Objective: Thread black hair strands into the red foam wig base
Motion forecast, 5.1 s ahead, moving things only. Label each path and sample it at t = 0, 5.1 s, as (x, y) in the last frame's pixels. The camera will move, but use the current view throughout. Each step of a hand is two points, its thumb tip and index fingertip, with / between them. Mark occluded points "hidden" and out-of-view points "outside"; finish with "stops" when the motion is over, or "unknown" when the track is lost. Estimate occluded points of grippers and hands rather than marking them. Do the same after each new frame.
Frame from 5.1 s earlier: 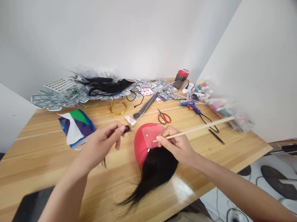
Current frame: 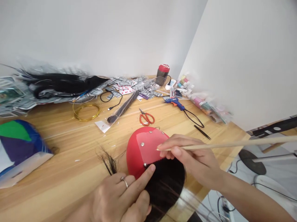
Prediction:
long wooden stick: (227, 145) (219, 155)
right hand: (170, 147)/(158, 151) (188, 151)/(198, 151)

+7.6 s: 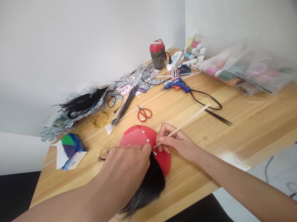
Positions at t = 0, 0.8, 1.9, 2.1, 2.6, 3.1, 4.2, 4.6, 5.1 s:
red foam wig base with black hair: (151, 157) (144, 152) (141, 153) (142, 155) (141, 158) (142, 158) (142, 158) (141, 158) (137, 161)
long wooden stick: (182, 126) (178, 126) (178, 129) (181, 131) (193, 138) (186, 134) (185, 130) (186, 128) (189, 129)
small bundle of black hair strands: (103, 157) (115, 148) (125, 153) (133, 149) (133, 148) (134, 148) (127, 155) stops
left hand: (137, 154)/(138, 162) (139, 159)/(147, 165) (134, 148)/(141, 155) (131, 144)/(138, 151) (132, 142)/(133, 154) (132, 142)/(140, 150) (138, 148)/(144, 152) (136, 149)/(144, 151) unknown
right hand: (156, 140)/(162, 140) (156, 138)/(163, 140) (157, 141)/(164, 142) (156, 141)/(163, 145) (156, 146)/(161, 148) (157, 146)/(162, 148) (157, 139)/(168, 145) (158, 136)/(170, 142) (156, 136)/(168, 142)

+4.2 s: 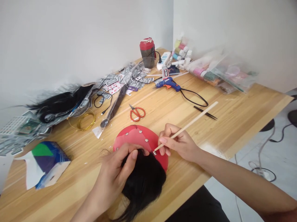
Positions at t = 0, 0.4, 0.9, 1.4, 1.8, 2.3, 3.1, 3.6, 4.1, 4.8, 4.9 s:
red foam wig base with black hair: (142, 160) (142, 160) (137, 164) (137, 164) (137, 164) (136, 159) (132, 166) (121, 159) (117, 157) (124, 153) (124, 150)
long wooden stick: (186, 127) (186, 125) (190, 125) (215, 115) (285, 134) (152, 213) (160, 187) (147, 194) (149, 216) (173, 130) (183, 140)
small bundle of black hair strands: (126, 159) (124, 160) (126, 158) (129, 156) (126, 209) outside (80, 218) (95, 148) (85, 166) (98, 163) (98, 162)
right hand: (159, 138)/(168, 143) (160, 135)/(170, 140) (159, 136)/(168, 140) (168, 126)/(177, 131) (194, 99)/(183, 104) (133, 196)/(124, 188) (140, 177)/(128, 167) (127, 181)/(118, 182) outside/(138, 220) (138, 138)/(140, 140) (143, 143)/(146, 144)

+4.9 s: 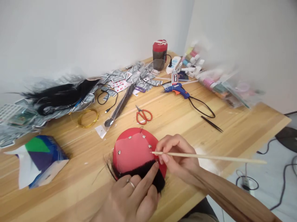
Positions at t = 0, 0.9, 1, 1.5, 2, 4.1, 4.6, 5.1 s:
long wooden stick: (209, 157) (221, 172) (219, 178) (192, 175) (189, 181) (174, 161) (173, 163) (176, 163)
left hand: (156, 189)/(153, 194) (156, 189)/(153, 195) (155, 189)/(153, 197) (147, 191)/(144, 208) (139, 186)/(140, 209) unknown
right hand: (161, 153)/(164, 155) (163, 159)/(169, 165) (164, 157)/(166, 161) (162, 155)/(163, 162) (157, 163)/(157, 169) (165, 158)/(166, 163) (165, 161)/(163, 163) (165, 159)/(163, 164)

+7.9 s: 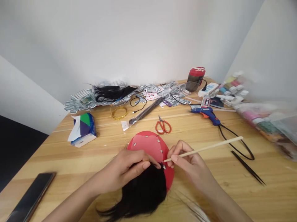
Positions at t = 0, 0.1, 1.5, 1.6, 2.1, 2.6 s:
long wooden stick: (203, 149) (206, 151) (228, 197) (229, 194) (189, 198) (202, 203)
small bundle of black hair strands: (132, 165) (132, 164) (145, 157) (145, 156) (144, 157) (142, 153)
left hand: (149, 164)/(159, 169) (147, 162)/(158, 167) (143, 154)/(151, 160) (143, 154)/(152, 161) (141, 154)/(148, 155) (139, 148)/(140, 156)
right hand: (169, 153)/(174, 159) (170, 155)/(175, 160) (171, 166)/(177, 172) (171, 166)/(177, 171) (169, 174)/(171, 179) (171, 173)/(175, 176)

